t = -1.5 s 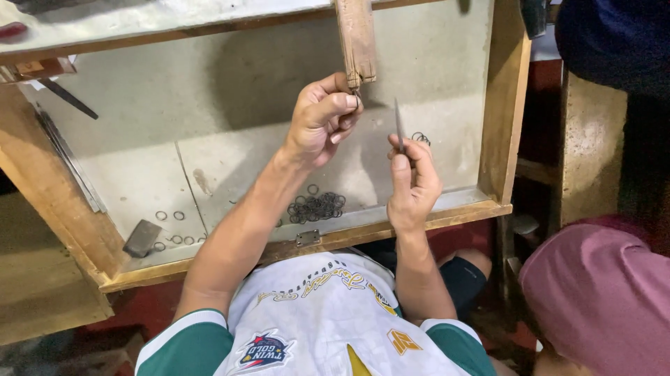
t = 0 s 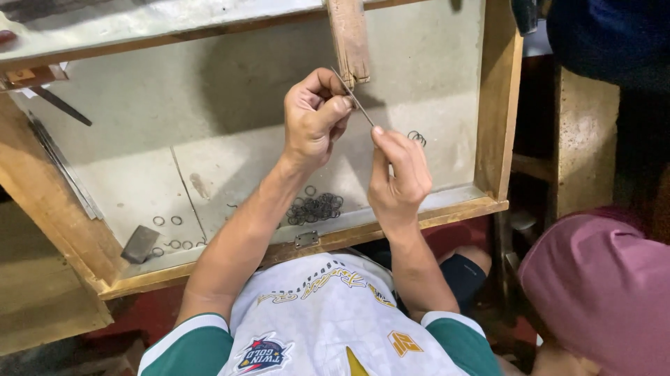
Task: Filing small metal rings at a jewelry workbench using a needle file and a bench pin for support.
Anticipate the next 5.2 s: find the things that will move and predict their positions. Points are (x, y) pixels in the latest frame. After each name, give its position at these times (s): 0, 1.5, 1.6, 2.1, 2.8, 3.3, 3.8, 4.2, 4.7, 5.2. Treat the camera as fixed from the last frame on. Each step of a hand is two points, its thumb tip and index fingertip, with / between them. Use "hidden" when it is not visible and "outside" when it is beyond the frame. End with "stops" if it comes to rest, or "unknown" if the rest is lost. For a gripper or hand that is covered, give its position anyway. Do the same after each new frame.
needle file: (356, 101) (349, 89) (352, 91) (384, 112) (386, 120) (386, 113) (382, 112) (396, 122) (371, 119) (361, 106)
small metal ring: (349, 101) (351, 100) (351, 100) (356, 119) (357, 144) (357, 137) (351, 124) (350, 102) stops
left hand: (350, 101)/(342, 98) (350, 99)/(337, 98) (350, 98)/(336, 100) (353, 115)/(340, 105) (354, 139)/(355, 128) (354, 139)/(350, 132) (352, 120)/(347, 113) (350, 100)/(349, 96) stops
right hand: (382, 137)/(371, 132) (380, 120)/(377, 112) (382, 120)/(379, 112) (385, 142)/(395, 125) (364, 152)/(367, 143) (367, 140)/(369, 140) (367, 141)/(372, 133) (405, 150)/(398, 133) (390, 147)/(386, 140) (389, 137)/(379, 130)

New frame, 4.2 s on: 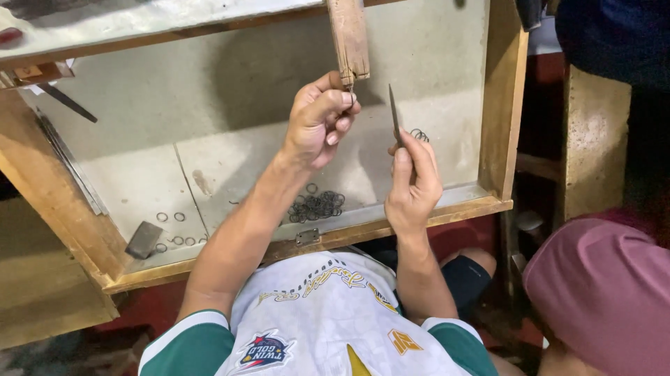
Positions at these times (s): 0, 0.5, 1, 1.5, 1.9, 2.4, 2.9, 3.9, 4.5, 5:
needle file: (396, 119) (370, 116) (360, 103) (355, 71) (377, 116) (371, 113) (371, 107) (363, 102) (338, 60) (341, 67)
right hand: (405, 148)/(398, 130) (390, 145)/(385, 137) (388, 135)/(378, 127) (389, 115)/(377, 106) (406, 139)/(396, 133) (394, 134)/(384, 128) (395, 125)/(387, 122) (385, 123)/(380, 120) (376, 108)/(372, 97) (383, 109)/(378, 101)

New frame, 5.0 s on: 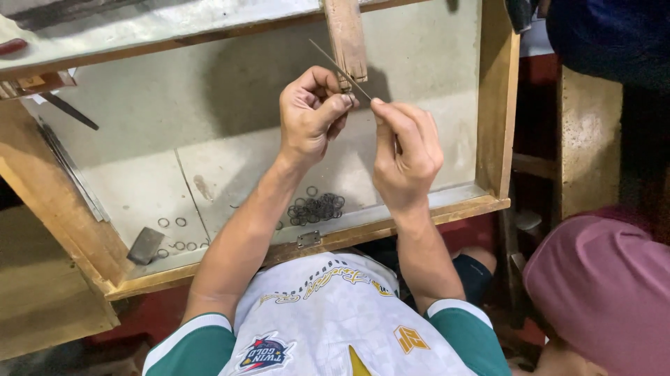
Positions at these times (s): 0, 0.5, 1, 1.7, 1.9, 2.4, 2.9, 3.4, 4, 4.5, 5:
needle file: (341, 71) (345, 87) (335, 80) (350, 92) (420, 98) (404, 116) (374, 130) (395, 120) (382, 124) (389, 103) (383, 119)
small metal ring: hidden hidden hidden hidden hidden (414, 138) (371, 138) (369, 132) (360, 132) (349, 100) (350, 99)
left hand: (348, 95)/(337, 94) (347, 96)/(337, 96) (347, 95)/(334, 99) (348, 96)/(334, 99) (349, 103)/(336, 99) (314, 203)/(325, 198) (365, 138)/(369, 124) (366, 132)/(366, 119) (360, 132)/(355, 125) (350, 101)/(348, 98) (350, 99)/(348, 96)
right hand: (382, 111)/(378, 103) (383, 120)/(378, 111) (377, 112)/(371, 105) (389, 120)/(384, 114) (445, 129)/(439, 124) (415, 140)/(421, 132) (374, 130)/(376, 126) (372, 139)/(379, 133) (357, 139)/(362, 139) (385, 132)/(381, 124) (397, 145)/(395, 132)

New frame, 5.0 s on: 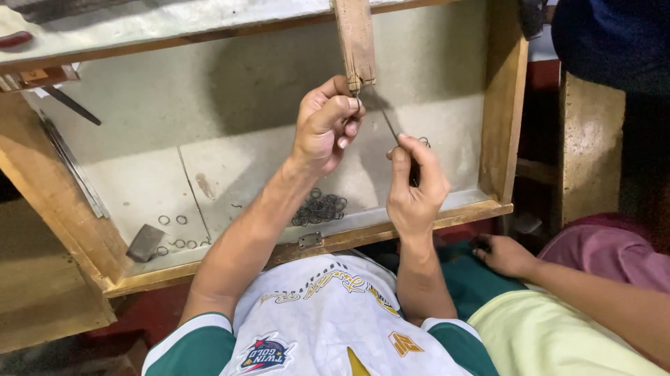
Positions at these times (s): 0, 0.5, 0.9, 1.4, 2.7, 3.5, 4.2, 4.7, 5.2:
needle file: (389, 123) (359, 73) (360, 94) (381, 125) (351, 70) (376, 122) (358, 91) (380, 122) (373, 104)
small metal ring: (356, 102) (357, 104) (357, 103) (357, 105) (359, 104) (358, 103) (357, 104) (356, 102) (364, 125)
left hand: (356, 102)/(354, 99) (356, 103)/(353, 99) (359, 104)/(355, 101) (358, 105)/(355, 103) (357, 105)/(350, 99) (357, 103)/(351, 98) (358, 104)/(353, 101) (356, 103)/(353, 103) (359, 130)/(358, 114)
right hand: (402, 150)/(401, 137) (384, 121)/(380, 111) (389, 135)/(379, 125) (402, 152)/(394, 145) (386, 109)/(377, 102) (397, 149)/(389, 144) (384, 123)/(378, 119) (403, 147)/(395, 143) (370, 125)/(368, 120)

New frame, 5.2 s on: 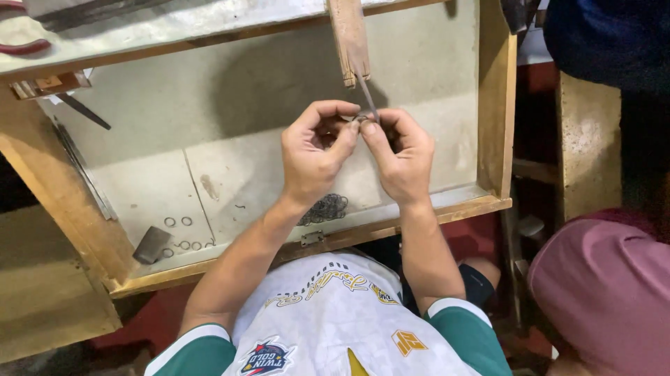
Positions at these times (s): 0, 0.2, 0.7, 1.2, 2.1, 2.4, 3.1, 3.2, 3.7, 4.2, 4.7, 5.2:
needle file: (368, 99) (369, 100) (386, 102) (377, 106) (401, 120) (378, 117) (372, 112) (367, 108) (353, 90) (346, 83) (379, 107) (341, 79)
small metal ring: (360, 119) (362, 134) (361, 128) (354, 128) (352, 99) stops
left hand: (356, 124)/(354, 108) (352, 127)/(356, 108) (354, 125)/(356, 115) (353, 125)/(348, 118) (352, 99)/(351, 94) (352, 97)/(348, 93) (352, 99)/(350, 93) (351, 98)/(349, 93) (353, 97)/(349, 93) (354, 98)/(349, 94) (352, 97)/(345, 94) (350, 97)/(342, 94)
right hand: (366, 119)/(364, 115) (371, 133)/(365, 136) (365, 136)/(370, 134) (357, 137)/(364, 138) (389, 146)/(391, 143) (399, 147)/(404, 128) (397, 138)/(389, 130) (390, 132)/(381, 124) (385, 122)/(375, 115) (381, 113)/(369, 109) (400, 130)/(394, 124) (374, 110)/(367, 104)

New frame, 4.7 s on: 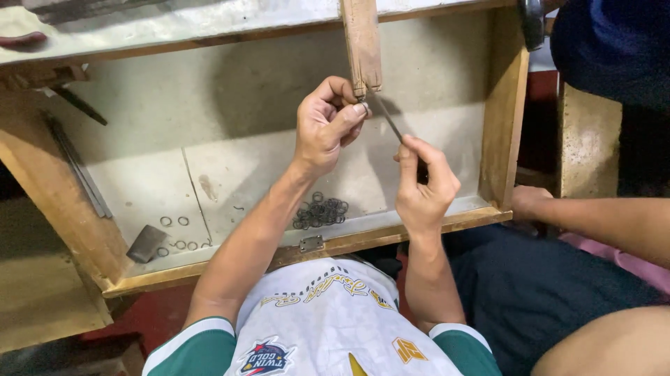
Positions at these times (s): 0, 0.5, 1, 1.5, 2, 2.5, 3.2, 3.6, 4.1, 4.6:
needle file: (389, 119) (352, 90) (356, 92) (387, 108) (361, 96) (462, 111) (399, 131) (401, 171) (397, 160) (390, 158)
small metal ring: (363, 109) (361, 108) (362, 108) (362, 107) (362, 107) (355, 140) hidden hidden hidden hidden
small metal ring: hidden hidden hidden hidden hidden hidden hidden (389, 171) (380, 167) (374, 166)
left hand: (362, 106)/(354, 102) (359, 105)/(351, 102) (361, 106)/(353, 102) (361, 106)/(352, 101) (362, 107)/(356, 102) (353, 137)/(349, 116) (337, 199)/(346, 192) (380, 172)/(385, 165) (373, 166)/(374, 160) (371, 164)/(368, 161)
right hand: (409, 143)/(404, 137) (385, 122)/(378, 117) (390, 120)/(382, 115) (413, 133)/(406, 127) (391, 121)/(387, 115) (451, 135)/(465, 125) (407, 157)/(417, 153) (389, 172)/(398, 170) (386, 170)/(391, 169) (379, 170)/(383, 171)

